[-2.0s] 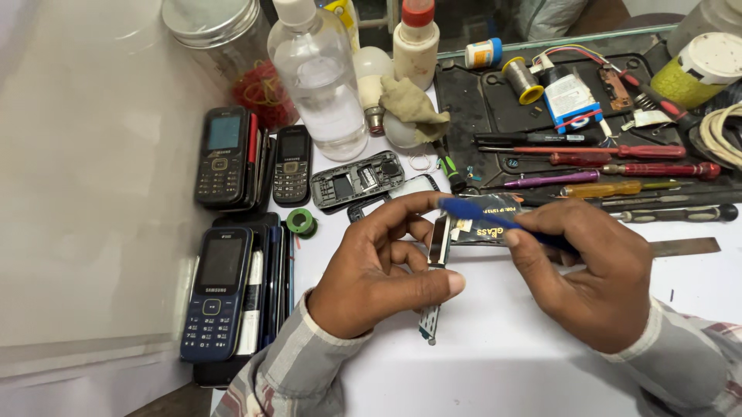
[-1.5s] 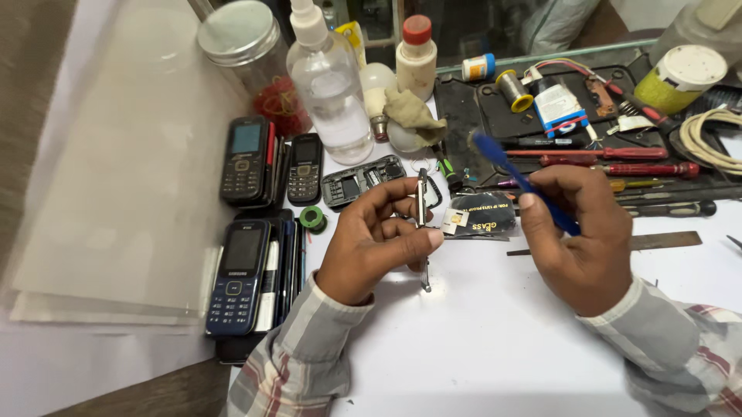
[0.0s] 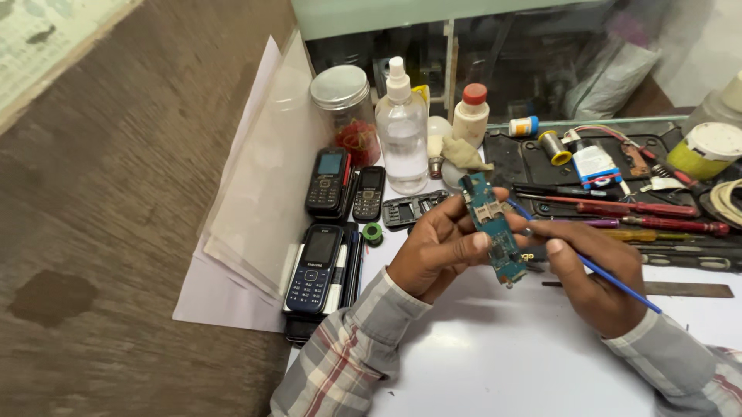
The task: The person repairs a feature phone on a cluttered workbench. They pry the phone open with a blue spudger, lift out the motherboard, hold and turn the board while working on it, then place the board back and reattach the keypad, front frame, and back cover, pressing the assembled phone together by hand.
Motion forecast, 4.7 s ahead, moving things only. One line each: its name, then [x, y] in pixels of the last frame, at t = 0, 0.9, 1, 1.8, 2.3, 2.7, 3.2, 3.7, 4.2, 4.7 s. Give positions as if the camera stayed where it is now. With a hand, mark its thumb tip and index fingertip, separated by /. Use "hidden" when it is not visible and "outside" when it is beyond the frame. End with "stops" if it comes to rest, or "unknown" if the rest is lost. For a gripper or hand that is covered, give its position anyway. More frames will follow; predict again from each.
teal phone circuit board: [493, 228] [560, 208] [550, 207] [502, 240] [503, 262] [471, 244] [486, 260] [512, 282] [530, 288] [536, 300]
blue toothbrush: [586, 261] [664, 213] [666, 194] [606, 167] [610, 185] [613, 189] [627, 205] stops
small metal shield with white label: [533, 214] [533, 214] [533, 214] [533, 214] [533, 214] [533, 214] [530, 229] [552, 223] [576, 215] [575, 220]
black packet printed GLASS: [530, 248] [530, 248] [530, 248] [530, 248] [530, 248] [530, 248] [533, 236] [537, 223] [557, 223] [562, 228]
left hand: [481, 236]/[498, 191] [578, 167]/[586, 126] [558, 176]/[564, 140] [527, 232]/[524, 194] [521, 263]/[509, 203] [494, 243]/[474, 187] [512, 266]/[485, 206] [542, 289]/[515, 224] [578, 294]/[536, 236] [597, 232]/[589, 205]
right hand: [557, 247]/[538, 223] [693, 186]/[678, 178] [688, 169]/[679, 165] [620, 170]/[631, 158] [629, 183]/[623, 169] [622, 180]/[620, 169] [547, 236]/[544, 210] [567, 231]/[565, 220] [611, 216]/[616, 216] [611, 226]/[614, 221]

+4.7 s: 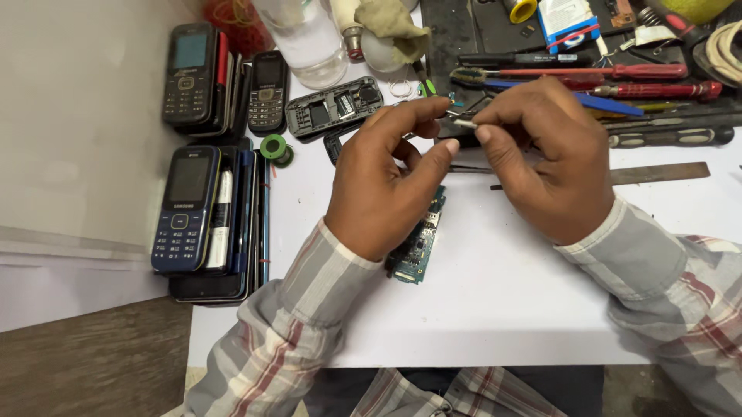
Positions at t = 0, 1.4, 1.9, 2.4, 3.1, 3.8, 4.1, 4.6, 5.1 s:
teal phone circuit board: [420, 235] [420, 235] [420, 235] [420, 235] [420, 235] [428, 214] [416, 143] [421, 149] [431, 159]
small metal shield with white label: [463, 120] [465, 173] [461, 178] [443, 216] [428, 234] [484, 131] [476, 141] [465, 171] [459, 186]
left hand: [457, 147]/[449, 100] [429, 169]/[434, 182] [377, 143]/[373, 149] [379, 180]/[373, 179] [358, 171]/[351, 170] [424, 211]/[400, 181] [389, 136]/[393, 134] [375, 151]/[388, 119] [381, 163]/[400, 130]
right hand: [485, 132]/[489, 123] [454, 213]/[445, 152] [430, 205]/[436, 159] [417, 237]/[416, 194] [402, 250]/[392, 213] [478, 145]/[489, 117] [468, 159]/[471, 117] [447, 191]/[445, 137] [443, 205]/[434, 153]

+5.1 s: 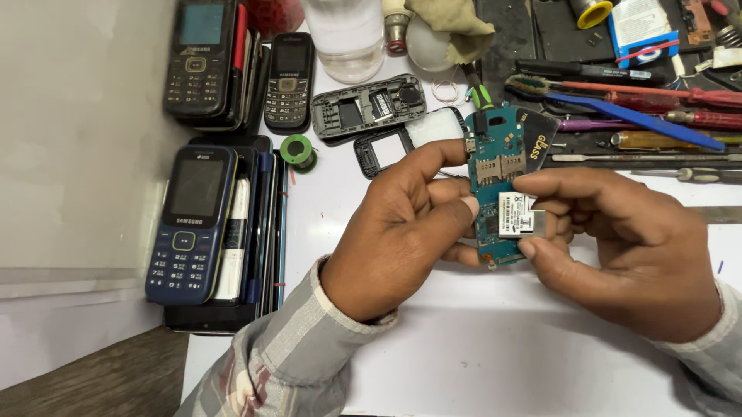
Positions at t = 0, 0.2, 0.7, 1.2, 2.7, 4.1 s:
teal phone circuit board: [500, 185] [503, 188] [522, 189] [523, 194] [519, 195] [502, 200]
small metal shield with white label: [519, 215] [515, 220] [536, 228] [529, 237] [524, 232] [503, 230]
left hand: [470, 202]/[490, 155] [472, 198]/[492, 161] [491, 202]/[514, 156] [493, 207]/[509, 163] [496, 209]/[509, 173] [487, 220]/[494, 191]
right hand: [534, 257]/[527, 187] [528, 257]/[520, 194] [546, 268]/[539, 196] [543, 281]/[537, 206] [539, 271]/[527, 203] [529, 257]/[510, 206]

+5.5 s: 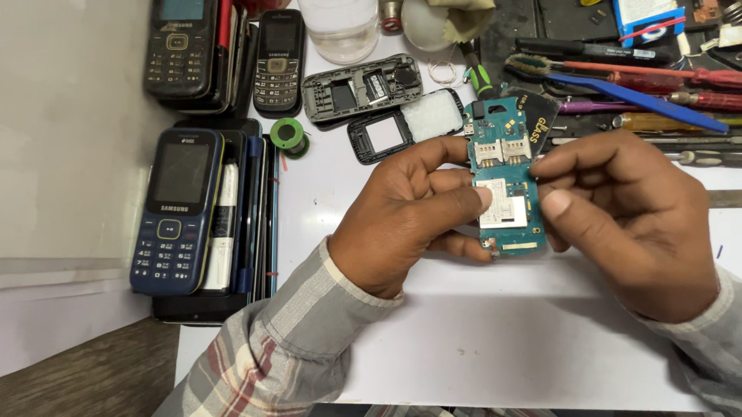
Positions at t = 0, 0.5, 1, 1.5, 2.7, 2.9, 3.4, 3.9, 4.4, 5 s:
teal phone circuit board: [506, 176] [500, 173] [502, 181] [495, 186] [487, 181] stops
small metal shield with white label: [502, 205] [497, 206] [500, 216] [535, 167] [550, 175] [540, 164] [522, 186] [504, 187] [495, 204] [495, 204]
left hand: [484, 192]/[494, 165] [483, 194]/[491, 157] [475, 177]/[491, 164] [467, 182]/[486, 168] [461, 175]/[478, 162] [458, 176]/[473, 160] stops
right hand: [559, 203]/[547, 172] [520, 242]/[508, 173] [516, 251]/[508, 189] [581, 180]/[561, 158] [574, 182]/[559, 129] [562, 184]/[548, 130] [544, 200]/[535, 154] [537, 211]/[536, 171] [527, 223]/[514, 181] [526, 222]/[511, 181]

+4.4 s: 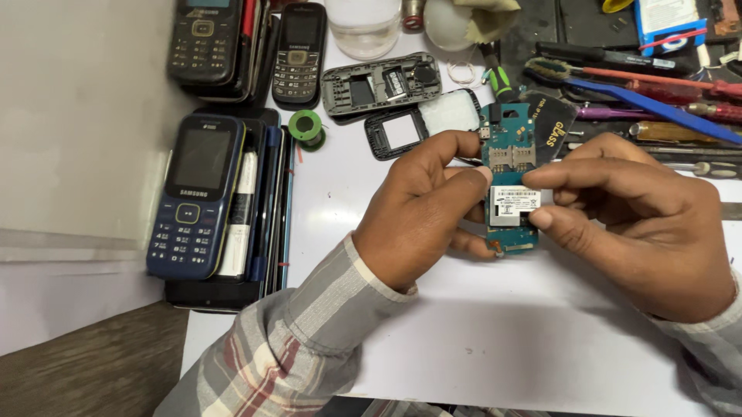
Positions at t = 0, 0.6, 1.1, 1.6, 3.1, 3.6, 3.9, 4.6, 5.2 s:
teal phone circuit board: [510, 178] [507, 178] [506, 178] [505, 177] [514, 185] [527, 176] [532, 172] [542, 171] [544, 176]
small metal shield with white label: [515, 205] [514, 206] [513, 208] [510, 208] [514, 217] [524, 212] [526, 210] stops
left hand: [485, 173]/[499, 159] [481, 174]/[496, 160] [480, 174]/[495, 157] [484, 175]/[495, 155] [497, 212]/[501, 163] [506, 240]/[512, 136] [509, 242]/[519, 130] [503, 240]/[520, 131] [505, 242]/[523, 135]
right hand: [545, 225]/[534, 184] [544, 224]/[531, 184] [539, 224]/[528, 187] [538, 226]/[528, 189] [552, 225]/[545, 193] [558, 214]/[554, 189] [560, 207]/[571, 167] [571, 224]/[546, 183] [560, 222]/[539, 191]

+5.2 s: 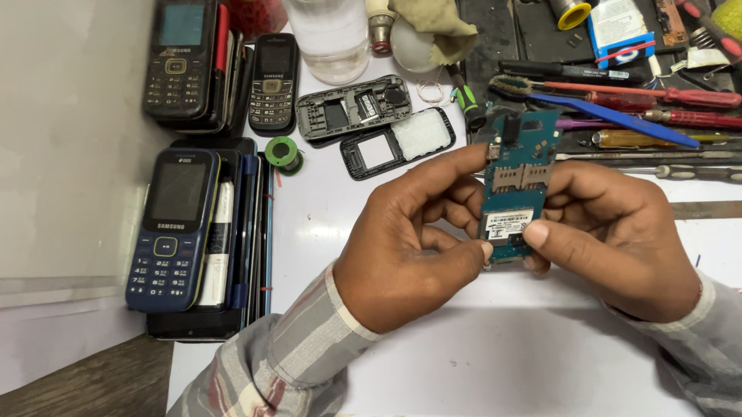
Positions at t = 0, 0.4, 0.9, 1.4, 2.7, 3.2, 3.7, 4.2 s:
teal phone circuit board: [517, 188] [527, 191] [536, 193] [511, 178] [505, 169] [503, 181] [507, 157] [486, 174]
small metal shield with white label: [507, 225] [511, 224] [514, 226] [504, 218] [500, 206] [504, 209] [499, 194] [486, 210]
left hand: [484, 254]/[493, 151] [498, 240]/[502, 182] [496, 237]/[498, 228] [487, 222]/[488, 225] [474, 212]/[487, 196] [474, 223]/[486, 200] [481, 233]/[459, 171] [482, 235]/[473, 201]
right hand: [537, 230]/[515, 201] [537, 236]/[525, 217] [532, 236]/[525, 219] [560, 217]/[521, 220] [546, 206]/[512, 206] [535, 205]/[500, 215] [541, 199]/[512, 195] [526, 220]/[512, 207]

